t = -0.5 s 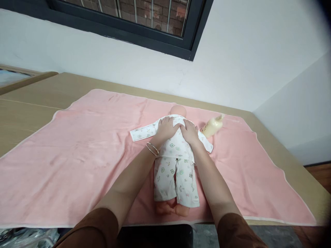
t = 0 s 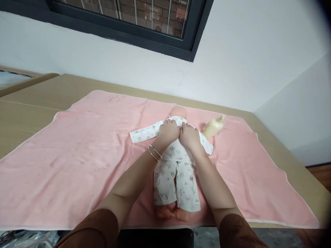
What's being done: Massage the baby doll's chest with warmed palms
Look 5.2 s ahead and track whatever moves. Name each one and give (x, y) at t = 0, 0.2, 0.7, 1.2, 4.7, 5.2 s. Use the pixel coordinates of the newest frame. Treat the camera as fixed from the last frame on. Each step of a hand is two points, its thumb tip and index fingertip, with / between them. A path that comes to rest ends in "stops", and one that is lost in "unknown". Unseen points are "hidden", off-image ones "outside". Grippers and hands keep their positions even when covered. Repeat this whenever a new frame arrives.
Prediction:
left hand: (179, 126)/(174, 123) (178, 127)/(175, 127) (178, 127)/(175, 128) (179, 128)/(176, 126) (174, 120)/(175, 120) (174, 120)/(175, 119)

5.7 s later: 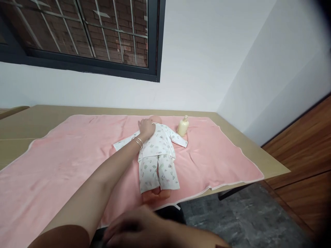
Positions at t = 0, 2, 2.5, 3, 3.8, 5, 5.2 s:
left hand: (152, 126)/(154, 125) (174, 136)/(170, 110) (161, 124)/(157, 105) (169, 127)/(175, 110) (148, 120)/(153, 123) (148, 125)/(150, 124) (154, 128)/(155, 125)

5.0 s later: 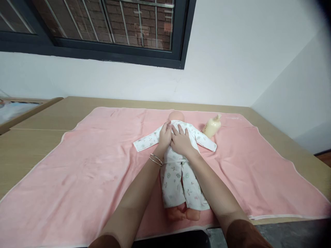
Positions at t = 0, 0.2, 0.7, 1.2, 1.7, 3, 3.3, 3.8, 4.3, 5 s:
left hand: (171, 123)/(172, 121) (177, 127)/(178, 123) (184, 130)/(180, 125) (178, 130)/(173, 124) (178, 130)/(173, 124) (175, 130)/(172, 124) (175, 130)/(172, 124) (175, 129)/(172, 124) (177, 133)/(174, 131) (174, 130)/(173, 127)
right hand: (170, 139)/(168, 128) (176, 133)/(170, 126) (180, 131)/(180, 124) (180, 131)/(180, 125) (183, 128)/(181, 124) (180, 130)/(181, 124) (180, 129)/(180, 125) (181, 128)/(181, 124) (183, 130)/(180, 133) (181, 129)/(180, 128)

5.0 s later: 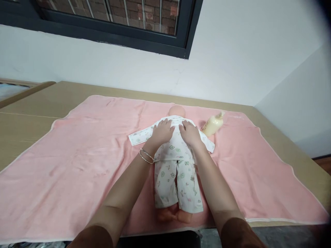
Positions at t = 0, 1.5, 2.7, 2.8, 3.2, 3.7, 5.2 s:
left hand: (173, 126)/(172, 122) (174, 125)/(174, 120) (176, 130)/(174, 123) (177, 127)/(172, 120) (176, 129)/(175, 128) (176, 124)/(172, 118) (176, 125)/(174, 118)
right hand: (180, 125)/(179, 124) (180, 124)/(181, 120) (181, 130)/(178, 132) (181, 127)/(178, 125) (180, 127)/(179, 126) (180, 124)/(181, 118) (195, 117)/(192, 108)

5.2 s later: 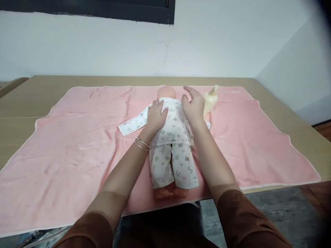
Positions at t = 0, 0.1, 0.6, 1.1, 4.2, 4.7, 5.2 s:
left hand: (166, 108)/(163, 101) (167, 108)/(164, 101) (196, 96)/(211, 99) (191, 106)/(199, 104) (187, 102)/(191, 80) (156, 99)/(163, 101) (153, 98)/(162, 101)
right hand: (184, 96)/(180, 86) (201, 88)/(197, 76) (211, 95)/(209, 81) (210, 96)/(208, 83) (181, 94)/(177, 74) (167, 108)/(163, 103) (163, 113)/(159, 107)

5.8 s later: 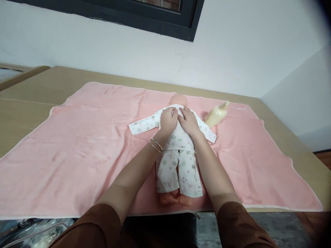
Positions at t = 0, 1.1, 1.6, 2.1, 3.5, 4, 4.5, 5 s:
left hand: (175, 109)/(178, 112) (178, 115)/(176, 112) stops

